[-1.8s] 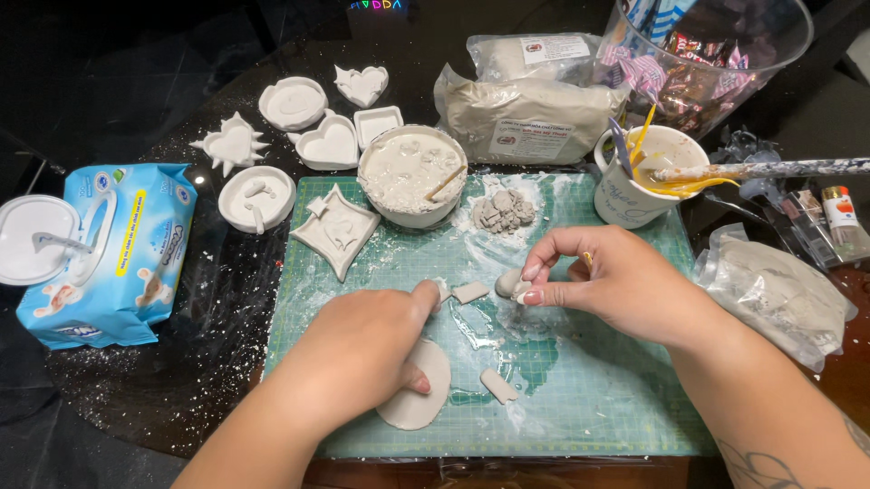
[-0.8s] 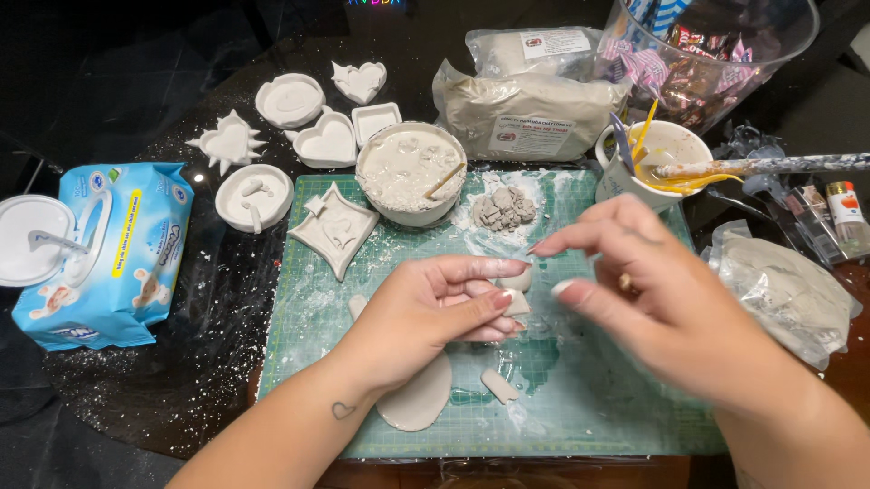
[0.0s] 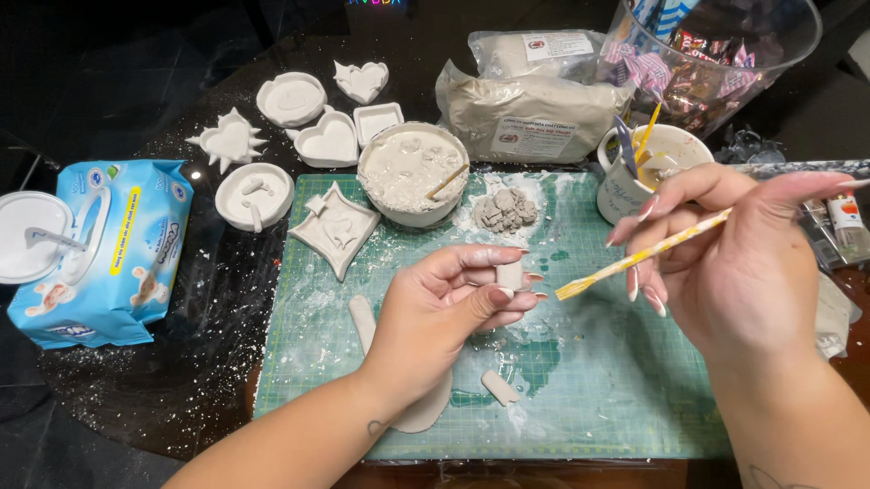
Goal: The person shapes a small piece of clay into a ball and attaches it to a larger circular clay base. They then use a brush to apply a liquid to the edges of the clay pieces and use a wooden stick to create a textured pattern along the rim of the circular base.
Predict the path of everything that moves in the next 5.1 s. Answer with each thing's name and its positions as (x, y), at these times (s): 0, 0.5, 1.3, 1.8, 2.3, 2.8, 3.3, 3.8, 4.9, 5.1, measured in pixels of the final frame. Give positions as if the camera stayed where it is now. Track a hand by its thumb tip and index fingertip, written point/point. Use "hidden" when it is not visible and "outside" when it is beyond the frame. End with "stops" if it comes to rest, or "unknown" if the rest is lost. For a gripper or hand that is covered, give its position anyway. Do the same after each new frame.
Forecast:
small flat clay piece: (508, 276) (508, 280) (500, 260) (498, 261) (500, 262) (499, 261) (489, 254) (507, 275) (498, 261) (495, 256)
thin yellow clay-stained brush: (650, 251) (651, 243) (596, 231) (595, 230) (595, 234) (593, 242) (741, 168) (680, 155) (584, 233) (597, 228)
left hand: (505, 291)/(514, 257) (513, 304)/(505, 239) (491, 262)/(504, 238) (489, 265)/(500, 239) (491, 266)/(505, 239) (489, 266)/(501, 238) (478, 258)/(487, 232) (498, 278)/(507, 254) (488, 262)/(498, 241) (483, 260)/(489, 237)
right hand: (832, 178)/(656, 224) (628, 238)/(670, 208) (598, 219)/(637, 213) (604, 216)/(639, 215) (601, 221)/(641, 221) (595, 232)/(638, 235) (787, 156)/(807, 165) (705, 143)/(705, 163) (586, 219)/(627, 206) (604, 211)/(649, 203)

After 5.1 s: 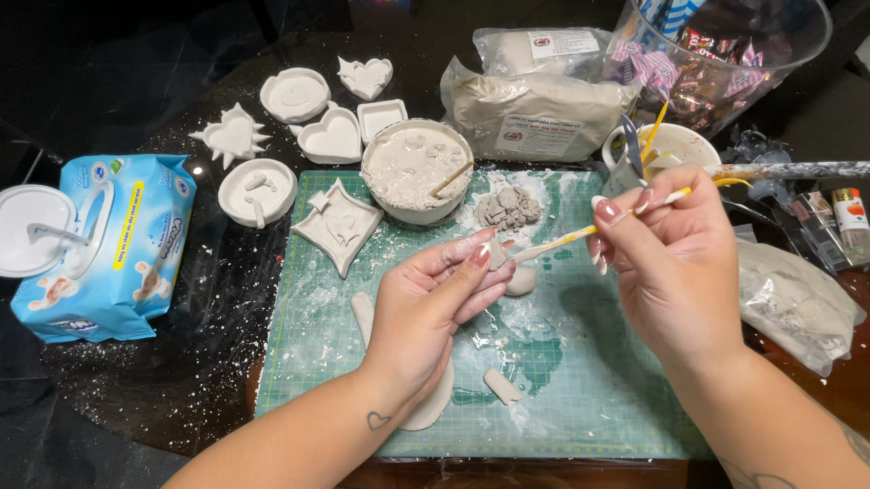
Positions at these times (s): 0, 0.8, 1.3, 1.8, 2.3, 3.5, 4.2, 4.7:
small flat clay piece: (496, 254) (493, 257) (497, 261) (499, 266) (496, 262) (508, 273) (504, 268) (502, 268)
thin yellow clay-stained brush: (600, 227) (602, 229) (591, 235) (596, 236) (601, 238) (602, 237) (619, 234) (615, 237)
left hand: (484, 258)/(491, 235) (481, 258)/(490, 234) (486, 261)/(494, 237) (492, 266)/(499, 243) (488, 264)/(495, 238) (498, 275)/(509, 251) (494, 273)/(504, 245) (489, 272)/(499, 244)
right hand: (607, 210)/(652, 202) (605, 213)/(657, 216) (593, 221)/(640, 220) (598, 220)/(649, 224) (608, 220)/(659, 223) (610, 220)/(661, 225) (633, 212)/(685, 221) (622, 216)/(675, 222)

